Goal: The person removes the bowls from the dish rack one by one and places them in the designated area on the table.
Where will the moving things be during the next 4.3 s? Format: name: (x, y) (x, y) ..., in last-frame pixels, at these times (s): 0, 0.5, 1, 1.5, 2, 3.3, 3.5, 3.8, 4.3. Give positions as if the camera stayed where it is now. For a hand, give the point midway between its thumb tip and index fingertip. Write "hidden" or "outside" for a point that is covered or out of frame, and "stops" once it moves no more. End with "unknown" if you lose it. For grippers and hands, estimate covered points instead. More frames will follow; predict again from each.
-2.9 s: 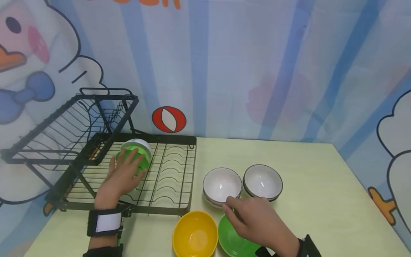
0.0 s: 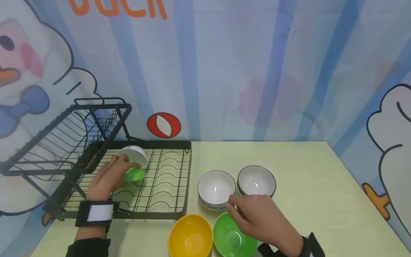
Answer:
green plastic bowl: (131, 172) (129, 169) (133, 167) (136, 166) (137, 164) (144, 161) (147, 161) (148, 160) (156, 161)
left hand: (137, 173) (136, 169) (142, 165) (145, 164) (144, 162) (150, 162) (152, 162) (152, 162) (160, 164)

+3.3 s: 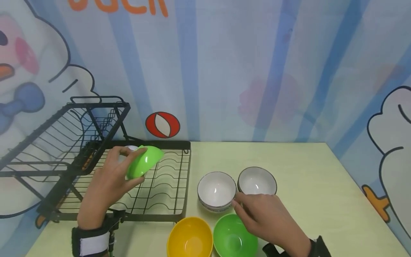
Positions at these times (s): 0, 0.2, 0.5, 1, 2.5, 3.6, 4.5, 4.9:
green plastic bowl: (143, 161) (146, 161) (147, 161) (155, 162) (175, 165) (189, 170) (199, 177) (204, 181)
left hand: (149, 162) (150, 163) (151, 163) (159, 165) (176, 171) (186, 178) (196, 183) (200, 187)
right hand: (234, 203) (234, 203) (234, 202) (236, 200) (236, 194) (237, 191) stops

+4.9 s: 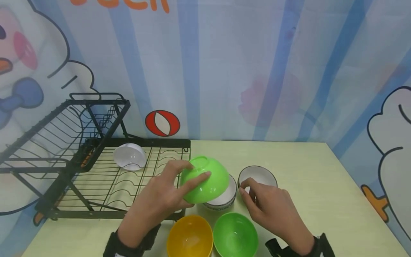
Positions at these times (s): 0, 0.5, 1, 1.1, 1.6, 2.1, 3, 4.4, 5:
green plastic bowl: (204, 180) (211, 185) (215, 189) (216, 190) (219, 193) (220, 194) (226, 200) (232, 208) (237, 213)
left hand: (201, 186) (207, 191) (211, 195) (212, 196) (216, 198) (217, 200) (220, 204) stops
right hand: (237, 188) (236, 189) (236, 190) (236, 190) (236, 189) (237, 188) (242, 190) (251, 194) (251, 195)

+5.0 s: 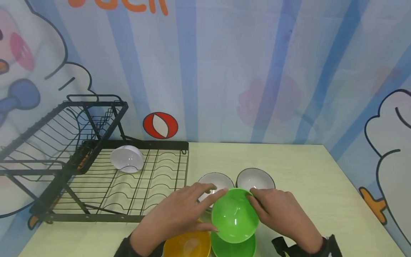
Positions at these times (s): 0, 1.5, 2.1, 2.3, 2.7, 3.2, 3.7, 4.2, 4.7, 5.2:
green plastic bowl: (235, 216) (242, 232) (237, 237) stops
left hand: (220, 205) (213, 201) (211, 200) (210, 199) (206, 193) (196, 182) (188, 175) (174, 169) (170, 168) (164, 166)
right hand: (249, 197) (243, 211) (242, 216) (241, 216) (241, 216) (242, 216) (241, 212) (241, 210) (241, 215) (241, 214)

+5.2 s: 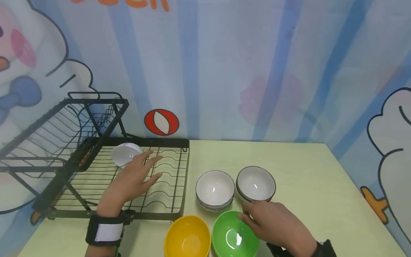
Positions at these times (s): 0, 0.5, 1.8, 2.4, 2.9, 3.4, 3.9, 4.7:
left hand: (164, 163) (160, 160) (152, 157) (152, 159) (147, 160) (146, 156) (143, 151) (138, 151)

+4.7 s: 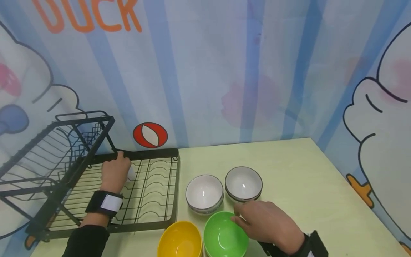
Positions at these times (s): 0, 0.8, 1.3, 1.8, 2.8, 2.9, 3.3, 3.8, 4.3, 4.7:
small plain white bowl: (125, 171) (125, 172) (130, 165) (135, 159) (137, 159) (138, 160) (139, 160) (140, 158) (147, 158) (152, 160)
left hand: (130, 164) (127, 166) (131, 163) (137, 159) (137, 158) (138, 159) (139, 159) (139, 158) (144, 160) (148, 162)
right hand: (233, 214) (233, 214) (233, 214) (233, 212) (230, 212) (230, 212) (229, 214) (227, 212) (225, 199) (223, 191)

